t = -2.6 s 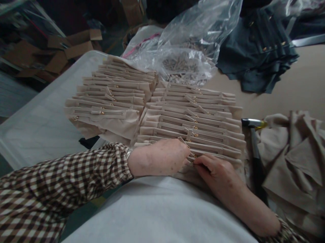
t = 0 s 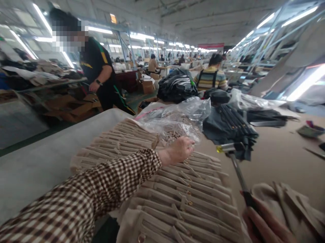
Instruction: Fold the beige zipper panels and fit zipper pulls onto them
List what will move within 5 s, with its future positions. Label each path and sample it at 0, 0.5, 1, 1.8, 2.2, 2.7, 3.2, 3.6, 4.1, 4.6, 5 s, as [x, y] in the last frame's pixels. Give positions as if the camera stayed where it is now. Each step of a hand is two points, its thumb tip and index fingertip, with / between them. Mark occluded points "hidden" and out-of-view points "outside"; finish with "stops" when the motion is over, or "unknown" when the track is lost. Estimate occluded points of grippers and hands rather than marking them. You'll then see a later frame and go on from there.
mallet with yellow and black head: [241, 181] [216, 170] [215, 171] [218, 184] [216, 184] [216, 184] [228, 189] [233, 201] [225, 199] [242, 201] [238, 209]
left hand: [192, 149]/[194, 147] [199, 174]/[194, 159] [190, 166]/[188, 156] [188, 169]/[189, 159] [186, 169]/[189, 158] [185, 168]/[188, 158] [184, 166]/[187, 155] [187, 163]/[190, 152] [190, 189]/[191, 173] [189, 189]/[191, 173] [193, 196]/[191, 174]
right hand: [243, 206]/[236, 194] [224, 191]/[220, 181] [227, 193]/[221, 181] [232, 206]/[225, 194] [231, 205]/[224, 191] [231, 209]/[224, 195] [240, 218]/[234, 200] [249, 234]/[241, 213] [242, 231]/[233, 209] [247, 234]/[241, 212] outside/[243, 226]

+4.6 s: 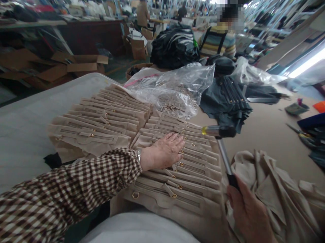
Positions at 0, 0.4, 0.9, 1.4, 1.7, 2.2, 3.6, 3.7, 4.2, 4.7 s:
mallet with yellow and black head: [227, 164] [222, 170] [214, 172] [208, 178] [222, 184] [208, 198] [204, 186] [204, 185] [199, 181] [201, 184]
left hand: [182, 156]/[185, 143] [186, 161]/[186, 143] [176, 167]/[178, 149] [175, 166]/[178, 149] [174, 166]/[177, 149] [174, 165]/[177, 149] [174, 166]/[176, 151] stops
right hand: [228, 186]/[225, 172] [230, 197]/[224, 181] [223, 200]/[219, 182] [221, 203]/[217, 185] [224, 213]/[222, 193] [224, 230]/[219, 207] [216, 212]/[213, 195] [215, 211]/[212, 195] [215, 208]/[211, 191] [215, 218]/[210, 200]

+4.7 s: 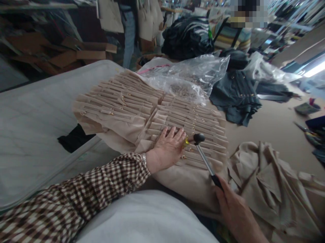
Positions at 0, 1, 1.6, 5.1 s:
mallet with yellow and black head: [207, 164] [237, 175] hidden [245, 191]
fanned stack of beige zipper panels: [185, 136] [185, 136] [185, 131] [121, 97]
left hand: [183, 148]/[185, 134] [184, 148]/[186, 134] [142, 155]/[146, 152] unknown
right hand: [219, 190]/[214, 177] [243, 203]/[240, 187] [208, 119]/[211, 110] outside/[320, 197]

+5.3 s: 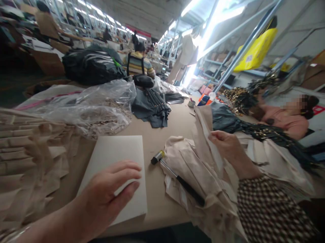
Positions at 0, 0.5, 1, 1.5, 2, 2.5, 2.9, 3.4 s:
beige zipper panel: [213, 145] [147, 166] [134, 165] [116, 186] [92, 183] [87, 208] [105, 195] [105, 195]
left hand: [134, 182]/[142, 180] [148, 151]/[150, 154] [144, 147]/[148, 149] [128, 158]/[140, 157] [102, 157]/[116, 144] [86, 170]/[88, 168] [111, 185]/[118, 173] [111, 182]/[118, 169]
right hand: [208, 137]/[207, 140] [140, 164]/[139, 165] [146, 148]/[149, 148] [161, 150]/[151, 148] [143, 142]/[142, 147] [118, 163]/[114, 163] [150, 158]/[147, 158] [193, 161]/[192, 164]

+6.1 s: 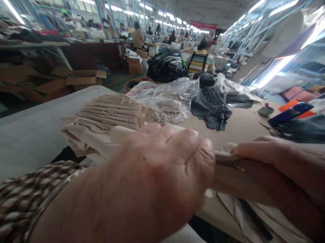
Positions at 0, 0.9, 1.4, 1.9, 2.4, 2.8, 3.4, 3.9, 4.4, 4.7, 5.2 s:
beige zipper panel: [223, 172] [174, 171] [173, 163] [173, 163] [173, 163] [173, 163] [173, 163] [173, 163] hidden hidden hidden
beige zipper panel: hidden hidden hidden hidden [264, 185] [261, 177] [268, 159] [227, 169] [172, 169] [171, 168] [165, 161]
left hand: [191, 166]/[197, 158] [170, 141]/[167, 142] [174, 152]/[177, 149] [176, 149]/[178, 145] [176, 149]/[179, 145] [176, 149]/[179, 145] [233, 171]/[238, 171] [186, 144]/[185, 149] unknown
right hand: [231, 167]/[216, 163] [186, 148]/[188, 153] [238, 164]/[233, 162] [254, 190]/[253, 195] unknown

